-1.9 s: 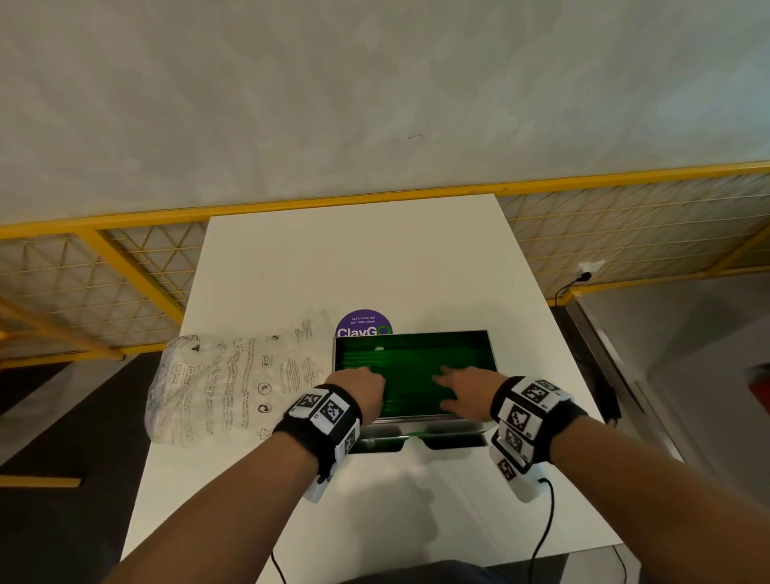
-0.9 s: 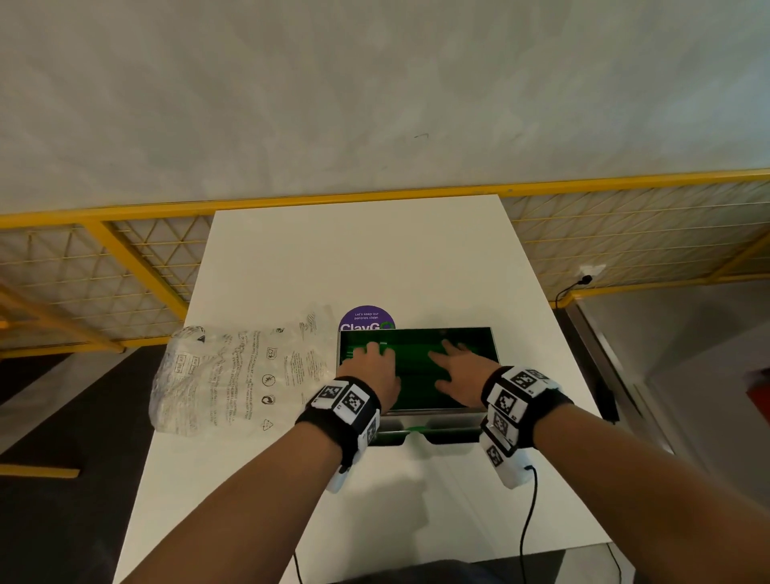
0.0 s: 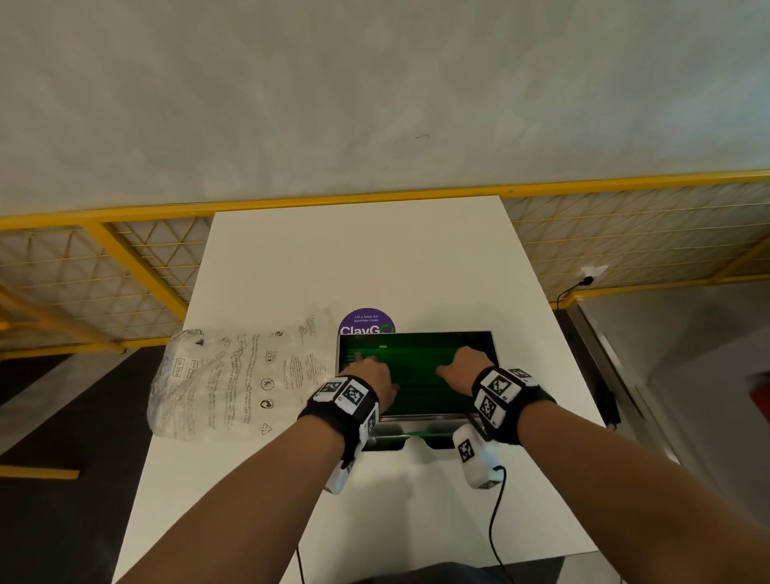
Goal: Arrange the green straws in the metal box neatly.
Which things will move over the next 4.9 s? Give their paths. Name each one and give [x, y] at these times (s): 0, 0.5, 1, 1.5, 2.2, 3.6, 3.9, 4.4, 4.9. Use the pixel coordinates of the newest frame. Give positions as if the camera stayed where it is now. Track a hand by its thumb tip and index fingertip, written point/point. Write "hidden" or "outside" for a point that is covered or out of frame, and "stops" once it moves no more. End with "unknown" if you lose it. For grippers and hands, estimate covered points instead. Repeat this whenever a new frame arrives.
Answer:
left hand: [395, 380]/[373, 374] [394, 398]/[391, 363] [365, 389]/[378, 352] [369, 379]/[379, 347] [399, 389]/[390, 371] [391, 390]/[387, 368] [409, 391]/[403, 368] [407, 395]/[390, 376] [400, 388]/[381, 387]
right hand: [437, 369]/[456, 378] [441, 387]/[443, 351] [460, 407]/[434, 350] [453, 383]/[442, 343] [434, 392]/[429, 365] [440, 397]/[437, 369] [429, 384]/[434, 359] [426, 380]/[444, 352] [435, 368]/[450, 364]

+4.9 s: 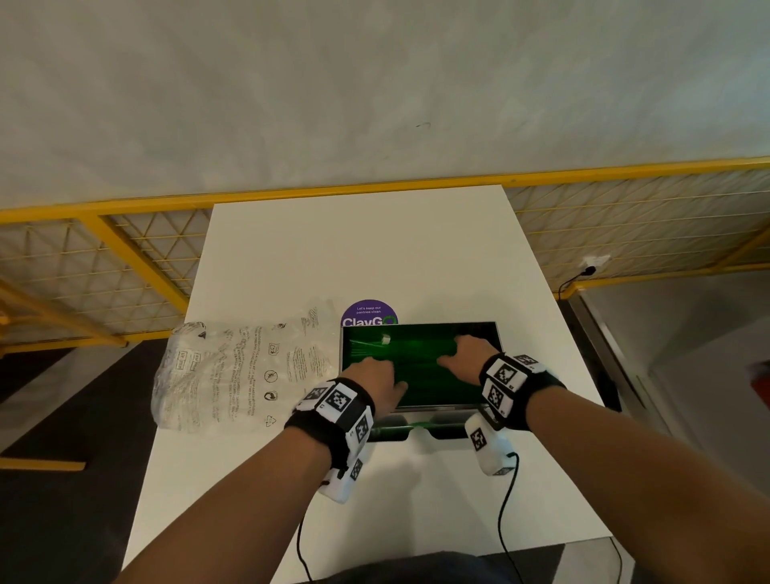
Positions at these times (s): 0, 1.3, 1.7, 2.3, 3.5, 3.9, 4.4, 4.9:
left hand: [404, 380]/[385, 378] [399, 376]/[379, 369] [393, 373]/[379, 382] [406, 375]/[390, 353] [295, 345]/[296, 331] [385, 370]/[389, 365] [392, 386]/[384, 382] [419, 398]/[385, 411]
right hand: [439, 359]/[454, 355] [434, 368]/[454, 357] [435, 369]/[455, 367] [437, 370]/[464, 358] [463, 410]/[454, 379] [421, 387]/[414, 380] [435, 385]/[440, 390] [435, 394]/[428, 381]

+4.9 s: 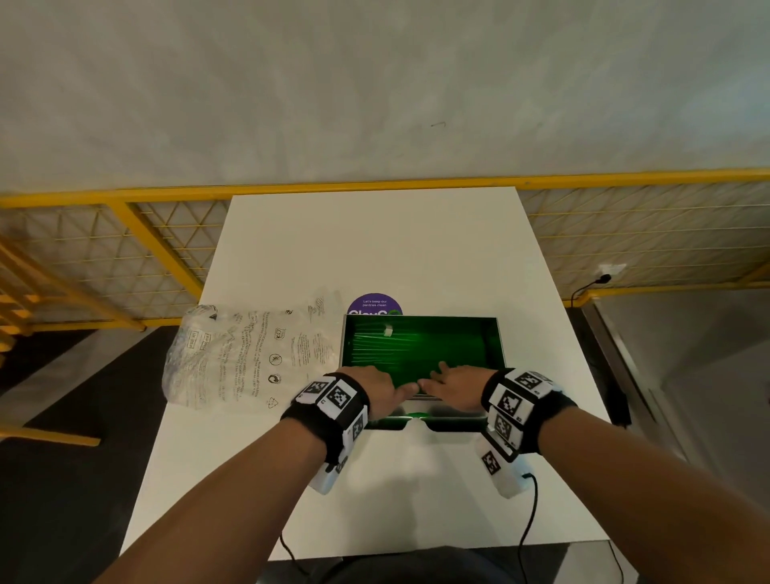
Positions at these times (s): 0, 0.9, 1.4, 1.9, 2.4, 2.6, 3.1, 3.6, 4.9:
left hand: [415, 387]/[382, 398] [406, 369]/[381, 339] [409, 368]/[382, 340] [406, 366]/[378, 338] [403, 363]/[375, 349] [400, 360]/[372, 338] [374, 370]/[386, 369] [372, 379]/[377, 385] [405, 362]/[384, 347]
right hand: [432, 385]/[427, 373] [430, 367]/[446, 345] [430, 369]/[447, 344] [432, 363]/[460, 336] [446, 347]/[460, 357] [451, 343]/[462, 353] [453, 344]/[457, 329] [460, 379]/[444, 383] [427, 373]/[433, 341]

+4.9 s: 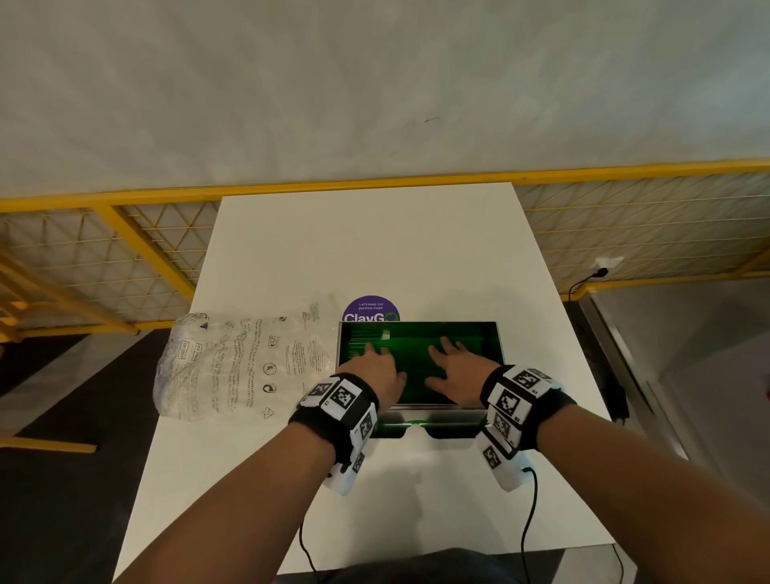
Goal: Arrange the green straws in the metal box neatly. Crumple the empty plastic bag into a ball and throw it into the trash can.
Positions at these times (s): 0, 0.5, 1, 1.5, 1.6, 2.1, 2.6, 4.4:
clear printed plastic bag: [245, 364] [245, 364] [245, 364] [245, 364] [245, 364] [245, 364] [245, 364] [381, 484]
left hand: [403, 370]/[381, 354] [401, 370]/[379, 339] [400, 371]/[375, 338] [397, 366]/[384, 345] [402, 370]/[389, 369] [414, 396]/[386, 413] [340, 342]/[337, 325] [365, 513]/[375, 466]
right hand: [426, 380]/[432, 346] [435, 382]/[451, 349] [431, 379]/[448, 343] [447, 369]/[444, 341] [453, 368]/[450, 356] [421, 403]/[444, 386] [436, 395]/[433, 366] [360, 542]/[364, 460]

